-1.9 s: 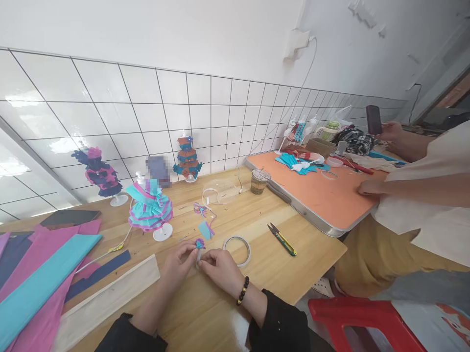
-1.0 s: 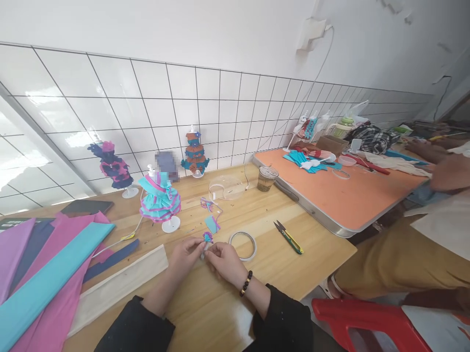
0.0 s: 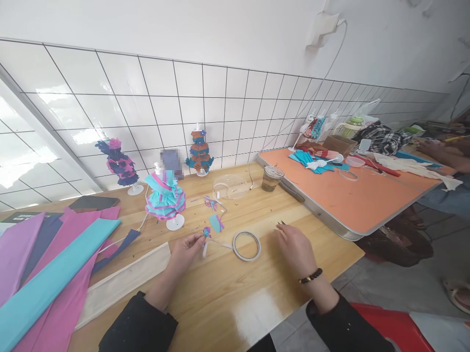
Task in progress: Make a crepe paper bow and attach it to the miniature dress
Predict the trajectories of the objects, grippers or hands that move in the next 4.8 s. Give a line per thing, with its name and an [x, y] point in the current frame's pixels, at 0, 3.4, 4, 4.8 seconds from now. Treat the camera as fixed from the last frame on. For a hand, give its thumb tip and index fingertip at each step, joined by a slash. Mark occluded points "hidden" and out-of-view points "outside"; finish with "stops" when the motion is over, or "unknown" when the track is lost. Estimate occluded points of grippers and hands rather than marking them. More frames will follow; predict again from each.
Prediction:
blue and pink crepe paper bow: [206, 233] [200, 229] stops
yellow and black thread snips: [281, 226] [215, 234] [216, 242] [237, 251]
left hand: [206, 238]/[209, 240] [200, 233]/[204, 238] [196, 232]/[199, 233] [198, 233]/[200, 235]
right hand: [278, 232]/[276, 229] [216, 239]/[221, 238] [221, 248]/[217, 238] [236, 260]/[236, 245]

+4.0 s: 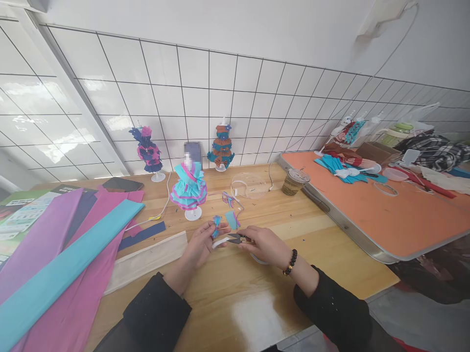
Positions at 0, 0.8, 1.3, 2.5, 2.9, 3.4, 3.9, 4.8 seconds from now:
blue and pink crepe paper bow: [217, 224] [219, 225] [214, 223] [225, 227] stops
roll of double-sided tape: [261, 256] [258, 244] [288, 244] [296, 231] stops
yellow and black thread snips: [235, 239] [256, 252] [285, 259] [265, 240] stops
left hand: [216, 226]/[218, 227] [218, 227]/[219, 229] [215, 225]/[216, 227] [223, 232]/[227, 235] [223, 232]/[228, 235] [223, 234]/[230, 234] [223, 234]/[228, 231] [221, 238]/[229, 231]
right hand: [240, 245]/[235, 235] [253, 260]/[253, 245] [296, 262]/[286, 260] [225, 232]/[224, 215] [226, 232]/[226, 216] [226, 231]/[226, 217] [231, 228]/[229, 217] [226, 230]/[230, 216]

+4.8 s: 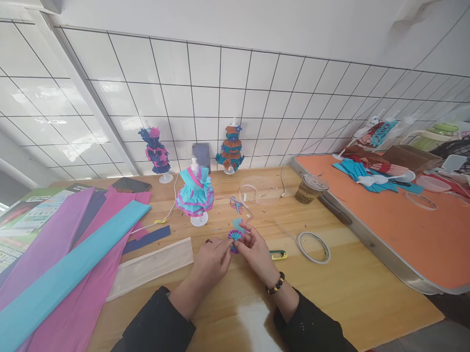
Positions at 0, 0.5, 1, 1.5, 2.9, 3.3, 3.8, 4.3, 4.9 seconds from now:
blue and pink crepe paper bow: [234, 239] [234, 241] [230, 244] [230, 244] [228, 245] [228, 247] [228, 247] [228, 247] [230, 250]
left hand: [228, 250]/[237, 242] [228, 244]/[234, 238] [225, 237]/[224, 230] [227, 241]/[225, 230] [228, 242]/[224, 223] [228, 243]/[224, 224] [230, 245]/[227, 225] [230, 245]/[226, 225] [232, 249]/[229, 226]

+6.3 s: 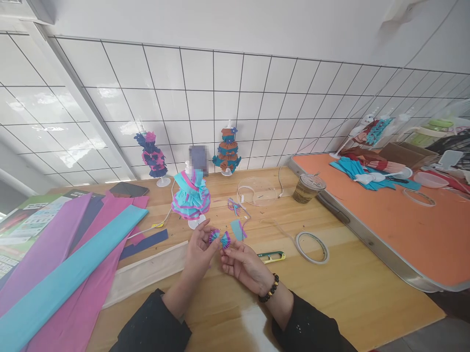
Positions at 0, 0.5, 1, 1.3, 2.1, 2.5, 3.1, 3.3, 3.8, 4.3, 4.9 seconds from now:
blue and pink crepe paper bow: [220, 238] [221, 237] [221, 240] [221, 241] [222, 243] [222, 244] [225, 247] [225, 248] [225, 245] [225, 241] [230, 241]
left hand: [219, 238]/[210, 221] [219, 239]/[210, 221] [219, 239]/[209, 220] [219, 239]/[209, 220] [222, 241]/[212, 220] [222, 241]/[213, 221] [225, 246]/[217, 224] [227, 247]/[219, 224] [224, 244]/[216, 222] [224, 244]/[215, 221] [221, 240]/[218, 223]
right hand: [227, 251]/[225, 243] [227, 252]/[228, 246] [225, 256]/[225, 246] [223, 258]/[224, 247] [232, 245]/[234, 231] [235, 246]/[227, 244] [235, 248]/[229, 251] [235, 247]/[230, 251] [238, 244]/[229, 239] [229, 246]/[231, 232] [233, 242]/[236, 227]

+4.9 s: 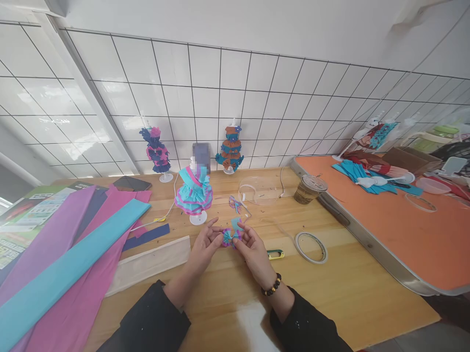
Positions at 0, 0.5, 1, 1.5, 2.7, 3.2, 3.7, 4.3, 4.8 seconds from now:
blue and pink crepe paper bow: [231, 237] [229, 239] [228, 239] [229, 239] [219, 238] [181, 221] [172, 233] [170, 225] [171, 228]
turquoise and pink miniature dress on a stand: [194, 192] [194, 192] [194, 192] [194, 192] [194, 192] [191, 192] [178, 196] [166, 197] [166, 197]
left hand: [222, 235]/[219, 219] [229, 244]/[224, 223] [229, 245]/[224, 223] [229, 245]/[224, 223] [223, 240]/[222, 239] [184, 226]/[187, 223] [176, 239]/[182, 236] [166, 235]/[173, 199] [165, 240]/[172, 197]
right hand: [234, 238]/[238, 224] [231, 242]/[234, 224] [232, 242]/[235, 225] [233, 240]/[236, 224] [235, 241]/[236, 224] [231, 238]/[232, 226] [178, 239]/[184, 211] [172, 237]/[185, 209] [176, 233]/[189, 207]

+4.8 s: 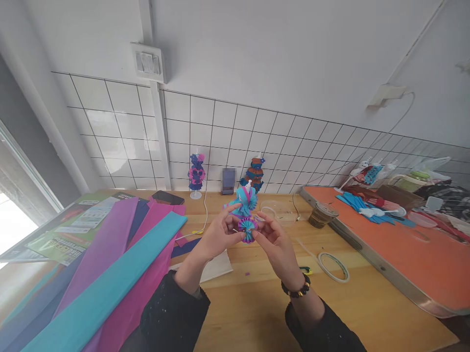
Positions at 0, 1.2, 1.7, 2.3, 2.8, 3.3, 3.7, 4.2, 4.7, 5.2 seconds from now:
blue and pink crepe paper bow: [248, 228] [226, 211] [236, 214] [238, 214] [240, 215] [254, 224] [254, 221] [254, 218] [257, 210] [255, 211]
turquoise and pink miniature dress on a stand: [245, 204] [242, 210] [248, 214] [250, 215] [254, 213] stops
left hand: [247, 235]/[243, 205] [226, 217]/[219, 193] [238, 220]/[226, 195] [240, 221]/[228, 197] [243, 223]/[231, 198] [258, 232]/[247, 205] [255, 226]/[247, 204] [249, 225]/[245, 198] [242, 221]/[245, 193] [253, 217]/[246, 193]
right hand: [255, 231]/[257, 214] [255, 183]/[252, 189] [256, 186]/[253, 189] [260, 192]/[256, 189] [272, 208]/[273, 195] [261, 230]/[256, 226] [261, 229]/[257, 220] [263, 221]/[258, 218] [262, 215]/[259, 213] [260, 215]/[256, 211]

